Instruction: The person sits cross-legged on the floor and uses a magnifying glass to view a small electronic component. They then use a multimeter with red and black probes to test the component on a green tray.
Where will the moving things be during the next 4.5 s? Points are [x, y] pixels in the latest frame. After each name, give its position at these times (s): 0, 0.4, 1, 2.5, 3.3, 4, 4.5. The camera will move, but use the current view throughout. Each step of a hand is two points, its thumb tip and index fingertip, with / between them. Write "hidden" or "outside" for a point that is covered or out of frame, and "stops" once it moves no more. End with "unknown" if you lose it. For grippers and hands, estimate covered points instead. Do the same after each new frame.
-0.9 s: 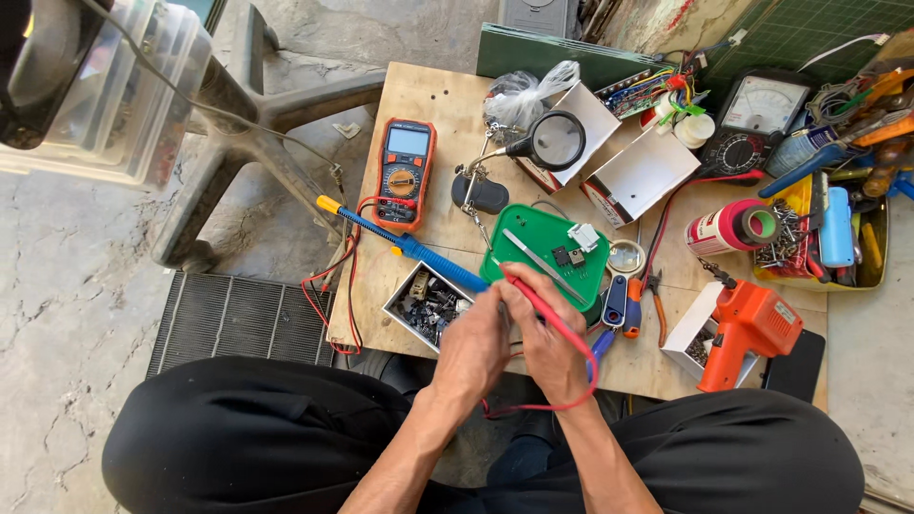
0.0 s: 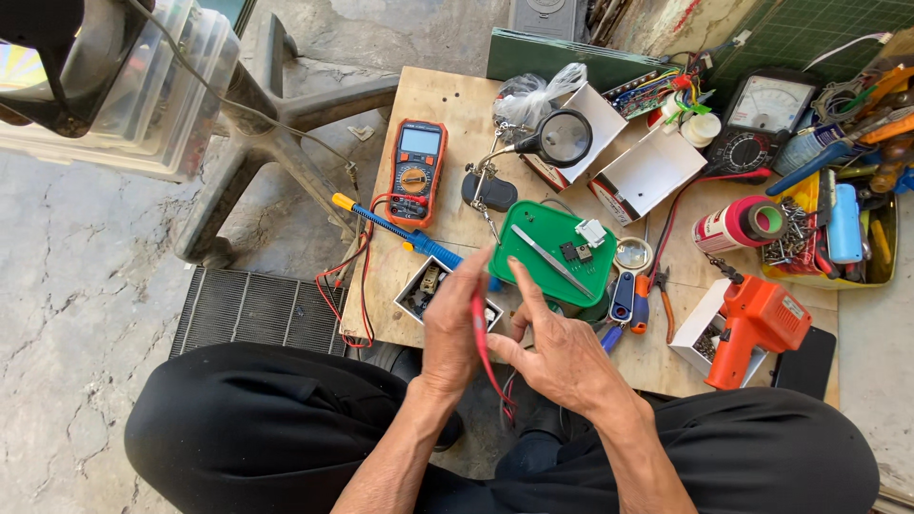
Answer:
red multimeter probe: [478, 317] [544, 345] [494, 311] [455, 263] stops
black multimeter probe: hidden [601, 323] [574, 280] [556, 255] [551, 255] stops
left hand: [486, 281]/[493, 247] [566, 332]/[572, 293] [509, 279]/[513, 259] [472, 244]/[484, 243] [471, 244]/[483, 244] [476, 244]/[485, 243] [478, 243]/[485, 243]
right hand: [490, 342]/[511, 264] [641, 268]/[606, 241] [542, 270]/[535, 266] [518, 244]/[517, 243] stops

